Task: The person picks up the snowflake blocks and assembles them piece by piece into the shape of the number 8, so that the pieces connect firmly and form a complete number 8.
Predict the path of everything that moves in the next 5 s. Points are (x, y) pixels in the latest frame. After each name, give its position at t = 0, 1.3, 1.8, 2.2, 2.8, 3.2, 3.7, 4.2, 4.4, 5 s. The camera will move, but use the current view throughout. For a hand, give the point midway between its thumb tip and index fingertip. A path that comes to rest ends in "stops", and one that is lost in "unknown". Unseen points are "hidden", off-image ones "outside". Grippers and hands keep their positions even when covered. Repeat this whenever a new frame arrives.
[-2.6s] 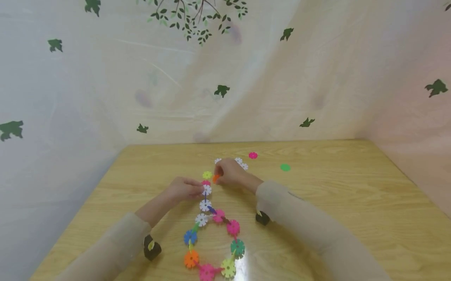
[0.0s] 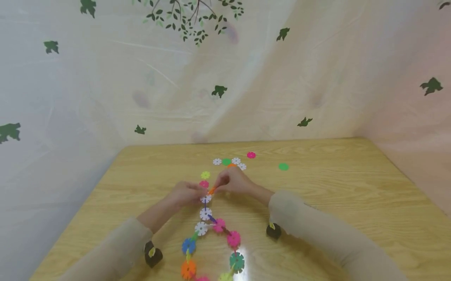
multicolored snowflake block assembly: (219, 226) (207, 224) (210, 226) (212, 227) (212, 228) (209, 230) (216, 226) (213, 226) stops
orange snowflake block: (211, 191) (199, 191) (202, 191) (205, 191) (206, 193) (207, 192) (211, 190) (209, 191) stops
pink snowflake block: (204, 184) (206, 188) (214, 190) (215, 186) (213, 188) (212, 188) (217, 185) (215, 187) stops
left hand: (207, 193) (193, 194) (197, 194) (200, 194) (202, 195) (203, 195) (207, 190) (211, 185) stops
right hand: (216, 190) (207, 189) (214, 187) (215, 183) (214, 185) (213, 184) (218, 182) (216, 183) (217, 183) (218, 221)

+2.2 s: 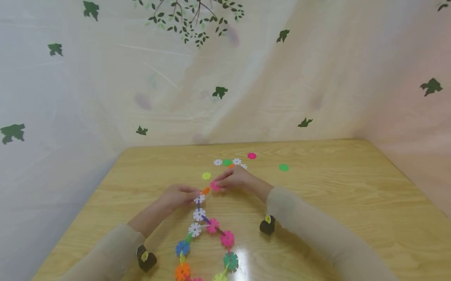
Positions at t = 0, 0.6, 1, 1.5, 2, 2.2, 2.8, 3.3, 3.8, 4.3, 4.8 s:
multicolored snowflake block assembly: (213, 226) (214, 228) (210, 230) (217, 225) (215, 226) (215, 226) (213, 225) (216, 223) (234, 213) stops
pink snowflake block: (216, 186) (214, 189) (213, 188) (218, 185) (216, 187) (216, 187) (215, 186) (215, 186) (211, 188) (206, 189) (205, 189)
left hand: (201, 194) (203, 196) (204, 195) (209, 190) (212, 185) (214, 186) (213, 185) (213, 186) (210, 188) (204, 191) (204, 191)
right hand: (216, 184) (215, 186) (214, 184) (219, 182) (217, 183) (218, 183) (219, 220) (225, 226) (242, 211) (232, 178) (226, 176)

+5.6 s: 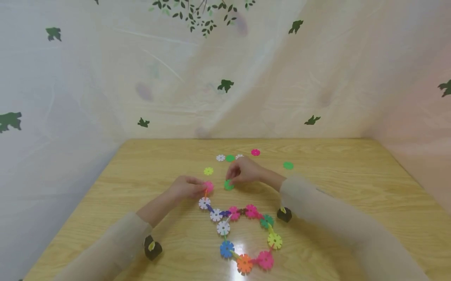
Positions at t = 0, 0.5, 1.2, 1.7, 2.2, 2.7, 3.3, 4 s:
orange snowflake block: (206, 194) (207, 195) (208, 195) (210, 195) (209, 200) (202, 202) stops
pink snowflake block: (209, 187) (210, 188) (211, 188) (213, 189) (211, 194) (204, 196) stops
green snowflake block: (228, 185) (221, 183) (218, 183) (220, 183) (216, 186) (211, 188) stops
yellow snowflake block: (209, 171) (209, 171) (209, 171) (209, 171) (209, 171) (208, 170) (213, 178) (219, 179)
right hand: (230, 182) (225, 182) (222, 183) (224, 183) (221, 184) (211, 171) (215, 178) (222, 177)

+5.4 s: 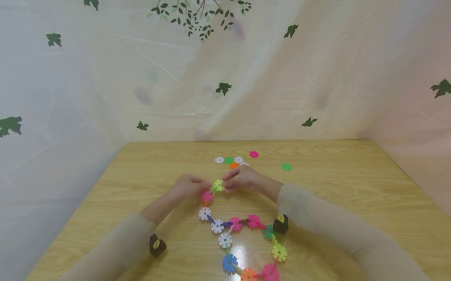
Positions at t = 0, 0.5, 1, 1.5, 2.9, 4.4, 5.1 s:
multicolored snowflake block assembly: (235, 225) (236, 225) (235, 225) (245, 220) stops
orange snowflake block: (206, 204) (206, 205) (205, 206) (210, 214) (211, 218) stops
pink snowflake block: (207, 197) (207, 197) (206, 199) (207, 206) (206, 211) stops
green snowflake block: (213, 190) (213, 191) (212, 191) (211, 197) (207, 202) stops
yellow snowflake block: (218, 185) (221, 186) (218, 185) (216, 190) (208, 194) stops
orange snowflake block: (234, 165) (234, 165) (234, 165) (234, 165) (235, 171) (224, 181) (217, 187)
left hand: (211, 185) (218, 184) (216, 184) (213, 190) (206, 193) stops
right hand: (224, 183) (229, 186) (252, 218) (260, 209) (237, 172) (226, 183) (218, 189)

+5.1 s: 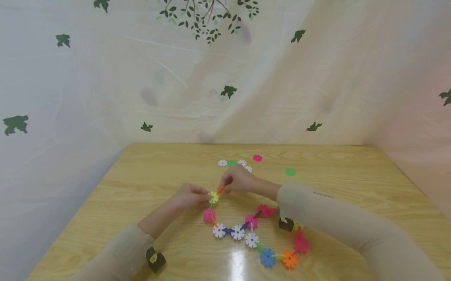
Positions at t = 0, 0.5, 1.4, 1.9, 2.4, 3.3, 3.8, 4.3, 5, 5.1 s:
multicolored snowflake block assembly: (251, 222) (250, 222) (247, 223) (253, 225) (261, 225) stops
orange snowflake block: (214, 222) (213, 223) (211, 221) (216, 223) (223, 225) (223, 232) stops
pink snowflake block: (209, 215) (209, 216) (207, 214) (213, 216) (218, 218) (217, 225) stops
green snowflake block: (211, 206) (210, 206) (209, 203) (214, 205) (218, 208) (217, 215) stops
yellow snowflake block: (214, 197) (212, 198) (214, 194) (218, 197) (220, 198) (217, 206) stops
white snowflake block: (249, 169) (249, 169) (249, 169) (249, 169) (249, 169) (247, 168) (247, 170) (237, 183) (231, 188) (231, 188)
left hand: (211, 197) (210, 197) (211, 195) (215, 197) (217, 199) (219, 204) (219, 201) stops
right hand: (222, 192) (223, 191) (222, 192) (225, 193) (227, 193) (247, 169) (248, 171) (238, 181) (233, 187) (233, 187)

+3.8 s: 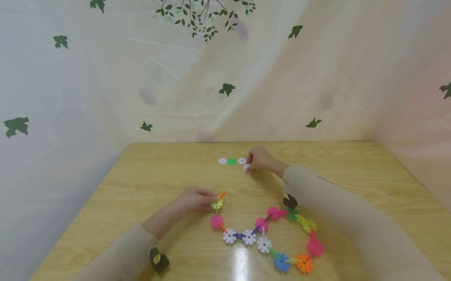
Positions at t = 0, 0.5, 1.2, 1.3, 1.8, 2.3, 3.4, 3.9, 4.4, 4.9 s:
white snowflake block: (247, 168) (236, 181) (231, 186) (230, 186) (229, 188) (229, 190) (223, 193) stops
green snowflake block: (233, 162) (233, 162) (233, 162) (233, 162) (233, 162) (233, 162) (233, 162) (230, 161) (230, 168) (233, 181)
left hand: (219, 200) (219, 197) (220, 197) (220, 198) (221, 198) (220, 199) (222, 191) stops
right hand: (248, 169) (237, 179) (233, 185) (232, 185) (232, 187) (231, 189) (229, 184) (232, 162) (233, 168) (237, 179)

